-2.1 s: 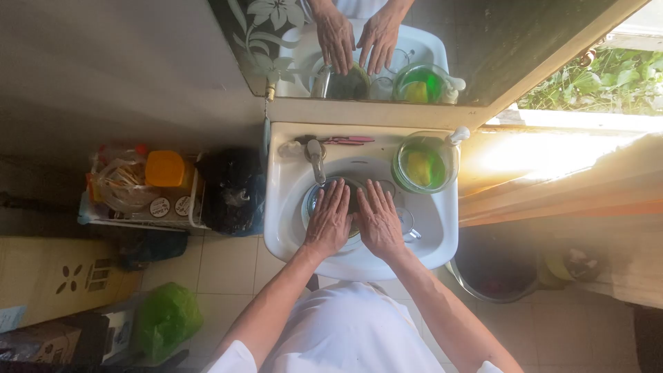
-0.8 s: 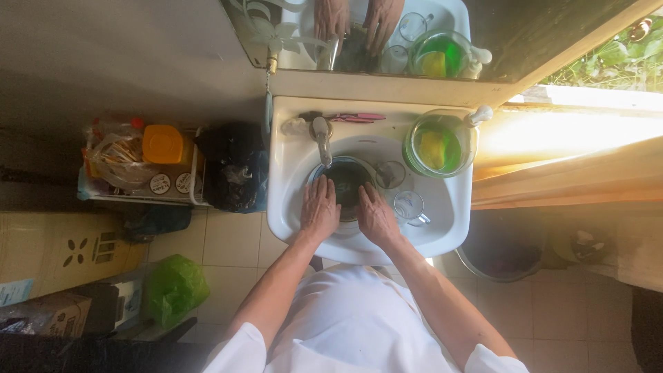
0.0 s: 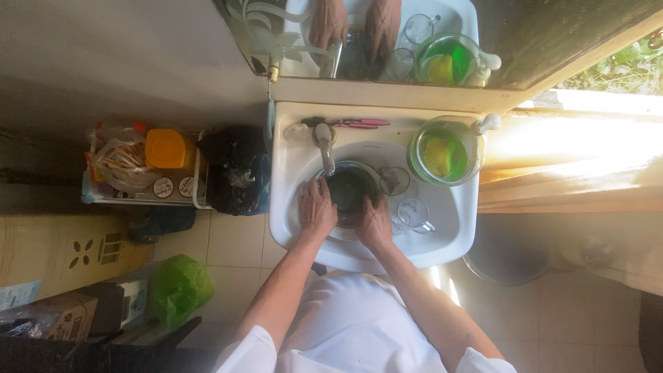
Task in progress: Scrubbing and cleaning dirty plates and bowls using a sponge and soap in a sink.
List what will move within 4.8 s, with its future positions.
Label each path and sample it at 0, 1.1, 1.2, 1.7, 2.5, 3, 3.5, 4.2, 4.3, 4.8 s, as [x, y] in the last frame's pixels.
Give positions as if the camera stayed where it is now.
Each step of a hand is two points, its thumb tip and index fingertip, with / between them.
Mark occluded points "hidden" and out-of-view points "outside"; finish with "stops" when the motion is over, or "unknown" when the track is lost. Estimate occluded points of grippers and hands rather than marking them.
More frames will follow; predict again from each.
left hand: [334, 207]/[320, 178] [322, 190]/[317, 177] [318, 190]/[316, 175] [328, 187]/[328, 184] [314, 172]/[315, 170] [324, 148]/[328, 161] [323, 144]/[328, 157] [321, 178]/[321, 184] [324, 182]/[327, 188] [318, 192]/[319, 187]
right hand: [360, 220]/[367, 194] [350, 212]/[356, 190] [350, 211]/[355, 189] [364, 207]/[365, 180] [375, 198]/[377, 174] [373, 197]/[377, 174] [371, 196]/[375, 174] [363, 197]/[367, 180] [362, 197]/[365, 178] [351, 199]/[361, 169]

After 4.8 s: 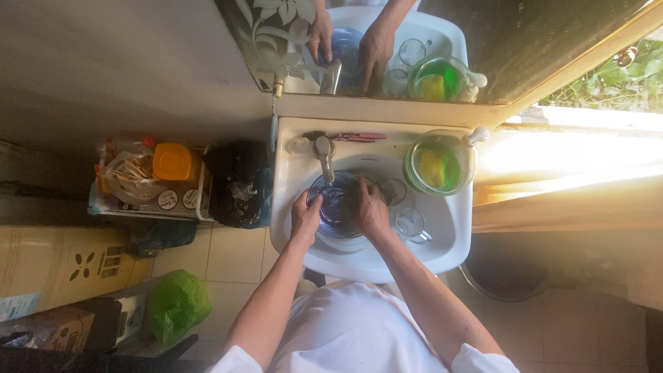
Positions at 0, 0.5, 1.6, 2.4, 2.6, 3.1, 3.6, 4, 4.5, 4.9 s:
blue glass plate: [342, 204] [346, 205] [348, 206] [351, 207] [351, 205] [355, 203] [373, 198] [389, 195] [388, 197] [381, 201]
yellow and green sponge: [432, 169] [432, 169] [432, 169] [431, 167] [431, 166] [430, 165] [384, 194] [393, 186] [375, 190] [358, 195]
left hand: [321, 197]/[322, 192] [326, 198]/[326, 190] [332, 193]/[335, 186] [330, 192]/[334, 187] [330, 191]/[334, 187] [333, 191]/[339, 187] [350, 186]/[359, 181] [363, 177]/[374, 174] [355, 176]/[367, 176] [344, 184]/[352, 182]
right hand: [353, 203]/[363, 175] [348, 197]/[350, 174] [343, 182]/[328, 155] [426, 166]/[427, 164] [423, 166]/[427, 163] [428, 164]/[429, 153] [386, 204]/[387, 188] [394, 200]/[392, 186] [376, 206]/[372, 193] [365, 211]/[358, 196]

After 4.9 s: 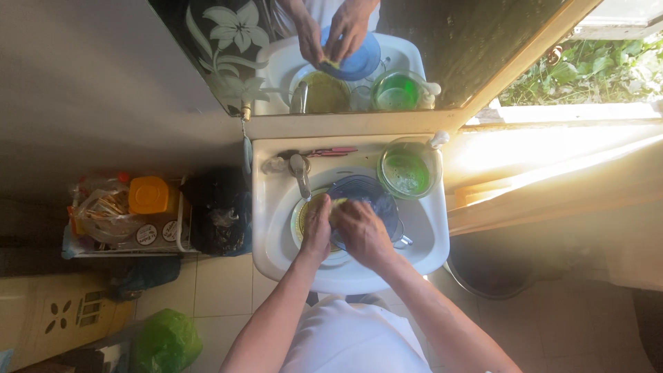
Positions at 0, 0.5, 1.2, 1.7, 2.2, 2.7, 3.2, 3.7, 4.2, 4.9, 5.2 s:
blue glass plate: [362, 210] [349, 216] [344, 220] [337, 216] [334, 212] [329, 196] [320, 193] [327, 200] [324, 199] [331, 200] [330, 207]
yellow and green sponge: [338, 207] [329, 218] [337, 194] [340, 218] [335, 234] hidden hidden hidden hidden hidden hidden
left hand: [324, 198]/[332, 195] [311, 202]/[324, 198] [318, 207]/[326, 199] [305, 205]/[317, 209] [309, 206]/[319, 203] [305, 203]/[316, 198] [299, 204]/[305, 192] [297, 210]/[311, 201] [295, 199]/[308, 194] [301, 206]/[317, 201] [296, 199]/[314, 196]
right hand: [346, 222]/[337, 209] [336, 231]/[326, 223] [345, 220]/[331, 203] [347, 239]/[335, 222] [353, 248]/[330, 232] [335, 243]/[323, 231] [325, 228]/[313, 212] [323, 246]/[308, 221] [338, 240]/[315, 225] [330, 243]/[310, 225] [334, 246]/[313, 229]

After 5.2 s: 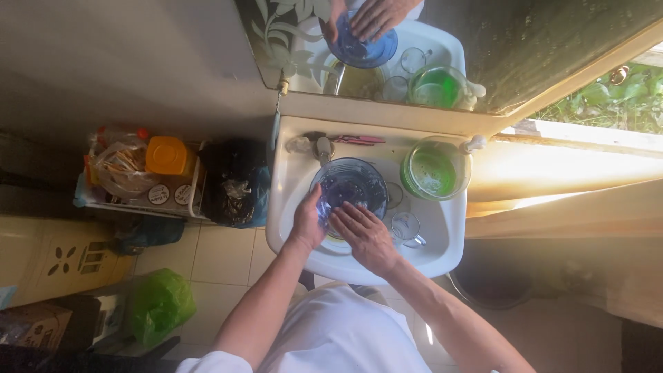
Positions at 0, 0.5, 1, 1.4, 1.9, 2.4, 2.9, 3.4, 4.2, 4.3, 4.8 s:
blue glass plate: [349, 196] [354, 201] [347, 205] [346, 208] [341, 206] [349, 229] [337, 218] [335, 216] [344, 213] stops
yellow and green sponge: hidden hidden hidden hidden hidden [323, 201] [369, 202] [368, 212] [373, 204] [373, 204] [377, 199]
left hand: [316, 184]/[333, 183] [320, 193]/[333, 191] [311, 191]/[329, 188] [312, 199]/[326, 196] [298, 194]/[321, 194] [311, 202]/[329, 196] [311, 205]/[318, 194] [319, 210]/[316, 197] [327, 203]/[325, 197] [332, 203]/[330, 195] [330, 204]/[325, 202]
right hand: [348, 235]/[330, 215] [341, 237]/[324, 211] [343, 240]/[323, 215] [343, 245]/[322, 221] [334, 253]/[316, 229] [330, 223]/[325, 189] [367, 217]/[374, 189] [371, 203]/[357, 202] [378, 188]/[361, 191] [375, 187]/[357, 194] [370, 196]/[362, 194]

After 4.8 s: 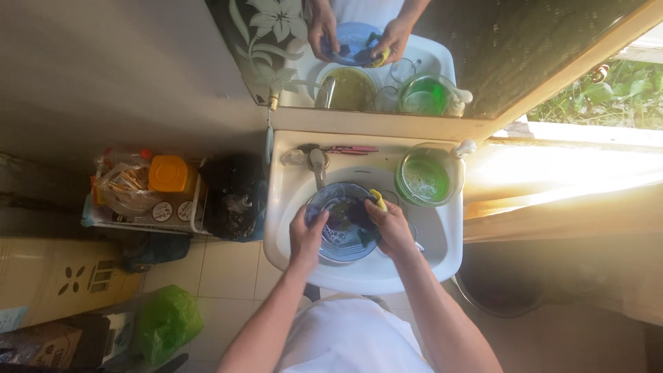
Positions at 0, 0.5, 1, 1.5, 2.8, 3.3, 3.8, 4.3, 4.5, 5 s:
blue glass plate: [345, 222] [340, 220] [342, 224] [342, 223] [339, 223] [343, 243] [342, 217] [347, 228] stops
yellow and green sponge: [374, 206] [368, 197] [370, 203] [371, 210] [366, 218] [361, 213] [366, 207] [361, 200] [365, 199] [370, 219]
left hand: [327, 212]/[323, 210] [332, 202]/[328, 192] [328, 208]/[326, 198] [324, 216]/[319, 208] [322, 212]/[318, 197] [337, 223]/[338, 210] [326, 208]/[319, 202] [333, 211]/[334, 191] [338, 200]/[330, 187] [330, 210]/[325, 198]
right hand: [366, 203]/[359, 202] [360, 198]/[353, 197] [366, 201]/[357, 201] [370, 199]/[356, 200] [376, 207]/[363, 202] [361, 193]/[344, 199] [363, 200]/[356, 194] [355, 201]/[349, 198] [357, 199]/[350, 195] [368, 197]/[352, 203]

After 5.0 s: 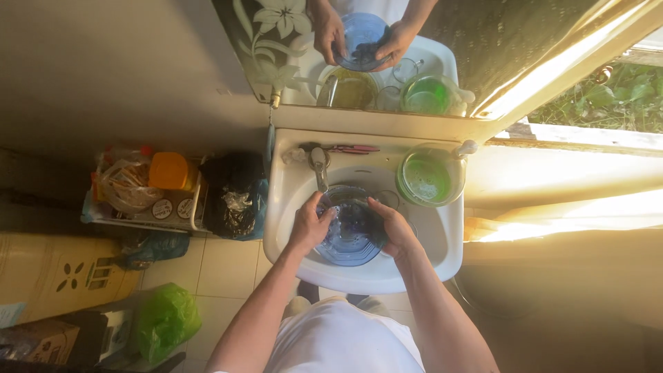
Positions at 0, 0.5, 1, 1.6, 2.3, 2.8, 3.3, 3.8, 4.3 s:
blue glass plate: [348, 226] [346, 238] [351, 233] [355, 222] [362, 218] [368, 218] [352, 220] [357, 219] [347, 228]
left hand: [334, 210]/[329, 198] [343, 214]/[335, 205] [344, 212]/[338, 203] [334, 215]/[325, 200] [368, 247]/[373, 229] [344, 214]/[358, 206] [334, 223]/[340, 213] [332, 220]/[340, 211] [328, 218]/[333, 219]
right hand: [372, 198]/[356, 204] [369, 206]/[355, 205] [367, 208]/[358, 204] [376, 220]/[371, 204] [383, 212]/[374, 207] [353, 226]/[353, 199] [371, 222]/[372, 200] [331, 237]/[330, 210] [374, 241]/[359, 217]

